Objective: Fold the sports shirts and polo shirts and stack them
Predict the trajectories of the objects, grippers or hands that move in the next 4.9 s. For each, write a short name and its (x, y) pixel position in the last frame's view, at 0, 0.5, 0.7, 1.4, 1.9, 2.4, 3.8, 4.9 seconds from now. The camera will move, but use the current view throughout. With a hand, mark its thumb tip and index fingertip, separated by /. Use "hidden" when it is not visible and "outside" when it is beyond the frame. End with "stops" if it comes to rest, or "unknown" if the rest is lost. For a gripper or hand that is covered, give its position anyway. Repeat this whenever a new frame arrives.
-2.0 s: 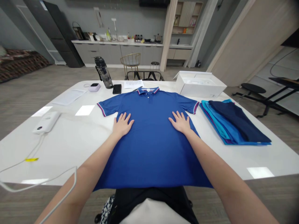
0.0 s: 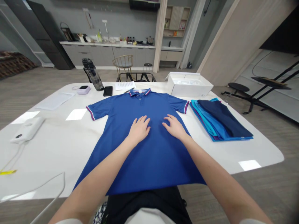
royal blue polo shirt with striped trim: (146, 136) (150, 137) (151, 134) (151, 130) (146, 129) (140, 130) (140, 131) (143, 136)
left hand: (149, 127)/(150, 119) (154, 103)/(156, 101) (158, 94)/(159, 93) (160, 93)/(160, 93) (151, 92)/(152, 96) (148, 99)/(148, 102) (132, 95)/(131, 96) (143, 106)/(142, 101)
right hand: (164, 123)/(164, 119) (176, 103)/(177, 102) (181, 100)/(182, 100) (184, 98)/(185, 99) (158, 90)/(156, 91) (155, 94)/(153, 94) (155, 91)/(155, 92) (149, 113)/(150, 108)

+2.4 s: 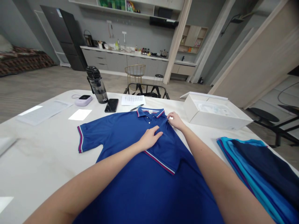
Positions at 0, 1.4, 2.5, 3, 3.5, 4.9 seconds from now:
royal blue polo shirt with striped trim: (143, 165) (142, 162) (147, 193) (145, 214) outside hidden
left hand: (163, 132)/(161, 134) (140, 116)/(138, 117) (153, 138)/(151, 128) (154, 150)/(154, 138) (156, 188)/(156, 167) unknown
right hand: (169, 119)/(167, 119) (169, 114)/(168, 114) (161, 154)/(162, 142) (162, 162)/(163, 148) (165, 172)/(168, 157) unknown

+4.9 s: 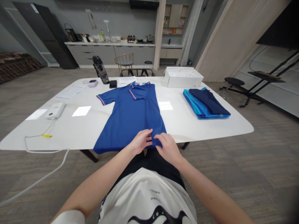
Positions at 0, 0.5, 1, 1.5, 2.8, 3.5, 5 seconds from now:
royal blue polo shirt with striped trim: (135, 116) (134, 115) (133, 116) (134, 116) (141, 115) (136, 115) (140, 105)
left hand: (153, 129)/(152, 133) (146, 133)/(143, 131) (140, 146)/(139, 145) (144, 155)/(145, 155) (133, 90)/(133, 88) (113, 91)/(111, 90) (142, 71)/(141, 73)
right hand: (159, 143)/(155, 138) (155, 143)/(154, 135) (167, 151)/(160, 150) (167, 153)/(164, 153) (150, 90)/(152, 89) (151, 89)/(151, 88) (139, 78)/(139, 79)

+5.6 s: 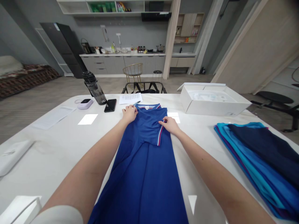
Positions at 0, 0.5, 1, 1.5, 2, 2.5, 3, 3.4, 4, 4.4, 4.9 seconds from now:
royal blue polo shirt with striped trim: (147, 159) (148, 157) (148, 163) (148, 173) (149, 179) (150, 169) (149, 180) (146, 187) (142, 198) (136, 223) (141, 210)
left hand: (137, 111)/(137, 111) (140, 110)/(141, 107) (145, 126)/(144, 120) (143, 127)/(143, 123) (146, 139)/(146, 130) (146, 130)/(147, 124) (143, 146)/(147, 139) (126, 188)/(129, 183) outside outside outside
right hand: (159, 122)/(162, 122) (167, 115)/(168, 113) (151, 125)/(153, 119) (153, 144)/(153, 135) (152, 142)/(154, 133) (153, 135)/(154, 127) (155, 135)/(155, 128) (145, 164)/(143, 158) (130, 213)/(126, 211) outside outside

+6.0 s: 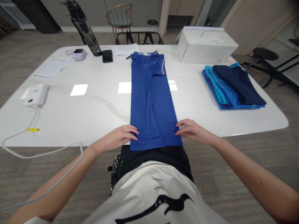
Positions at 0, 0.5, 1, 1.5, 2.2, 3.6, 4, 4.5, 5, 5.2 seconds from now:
royal blue polo shirt with striped trim: (152, 97) (151, 93) (151, 86) (151, 76) (149, 73) (149, 71) (149, 71) (149, 72) (151, 75) (151, 84)
left hand: (132, 138)/(139, 141) (137, 118)/(140, 119) (141, 84)/(140, 83) (139, 60)/(140, 60) (142, 55)/(141, 48) (148, 75)/(144, 70) (150, 84)/(147, 77) (137, 91)/(139, 87) (131, 95)/(135, 95) (129, 106)/(135, 105)
right hand: (181, 133)/(177, 135) (180, 113)/(176, 114) (163, 84)/(167, 87) (166, 64)/(166, 67) (155, 57)/(155, 51) (151, 73)/(152, 69) (152, 82)/(154, 76) (164, 90)/(163, 85) (171, 93)/(168, 95) (173, 103)/(171, 105)

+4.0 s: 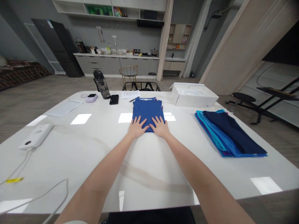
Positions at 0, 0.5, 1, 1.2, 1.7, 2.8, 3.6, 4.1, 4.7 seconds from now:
royal blue polo shirt with striped trim: (148, 114) (148, 116) (149, 120) (149, 128) (150, 143) (150, 141) (162, 138) (240, 160) (256, 158)
left hand: (149, 126)/(146, 119) (135, 133)/(138, 129) (129, 137)/(134, 136) (126, 151)/(133, 149) (132, 160)/(131, 160) (139, 119)/(136, 118) (153, 110)/(154, 109) (220, 119)/(213, 116) (231, 127)/(226, 124)
right hand: (150, 124)/(153, 118) (161, 133)/(160, 127) (168, 136)/(166, 138) (172, 148)/(169, 150) (173, 158)/(172, 157) (163, 122)/(163, 121) (189, 119)/(187, 118) outside outside/(296, 132)

